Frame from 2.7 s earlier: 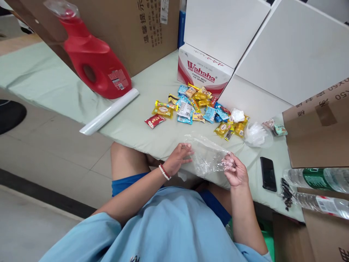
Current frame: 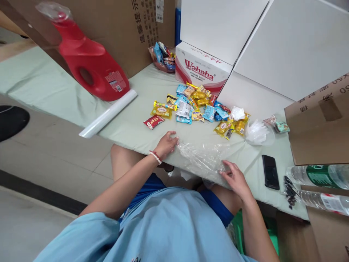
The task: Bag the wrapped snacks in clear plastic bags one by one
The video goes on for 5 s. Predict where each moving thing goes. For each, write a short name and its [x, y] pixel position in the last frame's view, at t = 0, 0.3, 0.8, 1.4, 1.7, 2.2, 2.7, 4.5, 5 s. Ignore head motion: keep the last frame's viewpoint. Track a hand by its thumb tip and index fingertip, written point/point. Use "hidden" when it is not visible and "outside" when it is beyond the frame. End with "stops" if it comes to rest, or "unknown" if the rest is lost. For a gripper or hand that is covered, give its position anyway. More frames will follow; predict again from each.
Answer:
clear plastic sheet: [202, 157] [195, 160] [201, 152] [193, 155] [190, 152] [192, 153] stops
pink translucent plastic bowl: [164, 63] [164, 63] [164, 63] [164, 63] [164, 63] [164, 63] [149, 79] hidden [292, 141]
bunch of assorted wrapped snacks: [163, 55] [163, 55] [163, 55] [163, 55] [163, 55] [163, 55] [151, 73] [192, 98] [192, 98]
left hand: [180, 137]/[177, 133] [187, 150]/[176, 133] [179, 155]/[176, 150] [177, 143]/[180, 138] [174, 143]/[177, 134] stops
right hand: [222, 169]/[225, 160] [207, 160]/[204, 150] [209, 123]/[209, 126] [197, 126]/[194, 122] [202, 139]/[201, 135] [165, 81]/[164, 69] [150, 90]/[152, 90] unknown

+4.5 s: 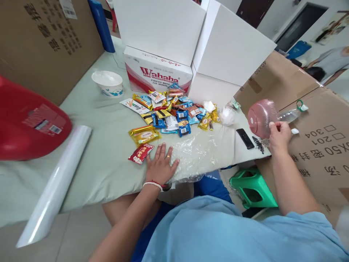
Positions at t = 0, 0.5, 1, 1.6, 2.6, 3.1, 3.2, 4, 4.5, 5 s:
clear plastic sheet: [195, 155] [195, 155] [195, 155] [195, 155] [195, 152] [215, 147] [221, 147] [195, 155] [199, 158] [201, 156]
pink translucent plastic bowl: hidden [253, 112] [244, 113] stops
left hand: [178, 159]/[172, 147] [177, 158]/[172, 146] [176, 158]/[172, 146] [176, 157]/[172, 145] [176, 156]/[174, 150] [192, 150]/[192, 144] [192, 150]/[191, 146] [168, 145]/[167, 146] [179, 158]/[182, 157] [182, 163]/[178, 154]

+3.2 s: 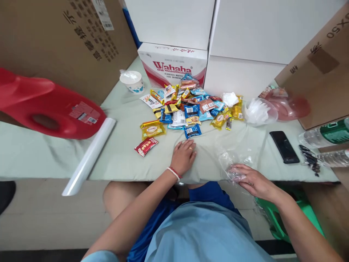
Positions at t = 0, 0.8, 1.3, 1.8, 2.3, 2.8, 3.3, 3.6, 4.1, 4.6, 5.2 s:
clear plastic sheet: [234, 154] [198, 158] [200, 162] [202, 161] [203, 154] [200, 157] [201, 163] [195, 164] stops
dark blue wrapped snack: [192, 131] [192, 131] [192, 131] [192, 131] [192, 131] [192, 131] [192, 131] [192, 131] [192, 131] [200, 131] [214, 125]
left hand: [195, 151]/[197, 147] [170, 142]/[169, 143] [178, 158]/[183, 157] [182, 164]/[181, 153] [176, 154]/[178, 153] [175, 152]/[176, 146] [184, 156]/[183, 142] [187, 157]/[186, 144] [183, 160]/[176, 144] stops
right hand: [236, 181]/[228, 184] [206, 180]/[201, 183] [212, 185]/[208, 188] [228, 182]/[219, 175] [220, 148]/[220, 150] [193, 180]/[191, 183] [179, 200]/[173, 199] [207, 161]/[205, 150] [201, 127]/[196, 126] [204, 131]/[203, 125] [208, 125]/[213, 121]

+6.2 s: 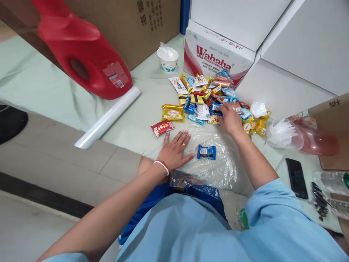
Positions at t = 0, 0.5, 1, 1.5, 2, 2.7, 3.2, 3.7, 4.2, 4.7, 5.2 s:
clear plastic sheet: [209, 163] [209, 163] [209, 163] [209, 163] [210, 157] [212, 148] [210, 150] [207, 155] [208, 160] [202, 158] [206, 158]
dark blue wrapped snack: [216, 109] [211, 144] [206, 152] [209, 153] [209, 153] [209, 153] [212, 153] [205, 150] [207, 153] [203, 149] [206, 148]
left hand: [193, 153]/[192, 135] [194, 153]/[192, 134] [194, 153]/[192, 134] [181, 155]/[193, 147] [181, 165]/[184, 166] [195, 158]/[203, 152] [206, 155]/[211, 151] [197, 145]/[200, 132] [192, 154]/[196, 159] [190, 143]/[183, 131] [197, 145]/[196, 145]
right hand: [219, 117]/[217, 107] [212, 148]/[207, 140] [208, 159]/[204, 148] [219, 193]/[213, 180] [233, 174]/[228, 173] [225, 139]/[223, 133] [217, 145]/[212, 144] [210, 162]/[202, 159] [211, 162]/[204, 149] [205, 163]/[196, 153] [206, 159]/[196, 155]

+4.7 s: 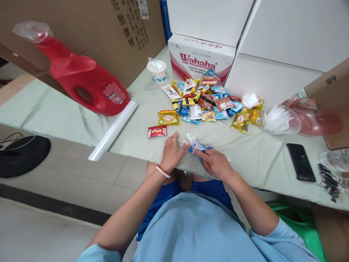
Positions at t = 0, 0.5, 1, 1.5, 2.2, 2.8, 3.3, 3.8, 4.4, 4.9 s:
clear plastic sheet: [200, 155] [203, 155] [213, 157] [211, 150] [208, 143] hidden hidden [303, 118] stops
dark blue wrapped snack: [199, 149] [201, 147] [201, 144] [202, 144] [207, 142] hidden hidden [303, 119] stops
dark blue wrapped snack: [200, 147] [202, 145] [201, 141] [201, 141] [207, 140] hidden hidden [303, 117] stops
left hand: [187, 143]/[179, 133] [192, 144]/[192, 144] [210, 159]/[214, 148] [208, 160]/[213, 148] [212, 155]/[218, 146] [190, 150]/[191, 147] stops
right hand: [203, 160]/[193, 151] [204, 156]/[194, 153] [222, 149]/[218, 148] [217, 150]/[215, 151] [219, 142]/[210, 142] unknown

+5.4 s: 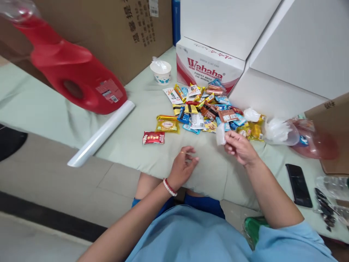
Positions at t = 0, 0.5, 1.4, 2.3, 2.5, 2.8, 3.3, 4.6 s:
small white folded packet: [220, 135] [167, 150] [166, 153] hidden hidden hidden hidden [193, 182]
white paper cup with blue pattern: [161, 72] [161, 72] [188, 146] [201, 159] [202, 157] [200, 156] [200, 159] [330, 115]
bunch of clear plastic spoons: [159, 65] [159, 65] [191, 140] [211, 150] [211, 149] [221, 156] [277, 128] [292, 133]
left hand: [197, 157]/[194, 149] [165, 152]/[167, 152] [162, 146]/[172, 144] [205, 171]/[193, 149] [207, 170]/[195, 148] [201, 163]/[190, 147] [195, 164]/[188, 148] [200, 186]/[197, 180]
right hand: [223, 137]/[225, 141] [185, 98]/[186, 97] [197, 161]/[186, 160] [205, 169]/[202, 153] [206, 165]/[202, 151] [217, 167]/[215, 155] [278, 135]/[293, 125] [253, 164]/[248, 161]

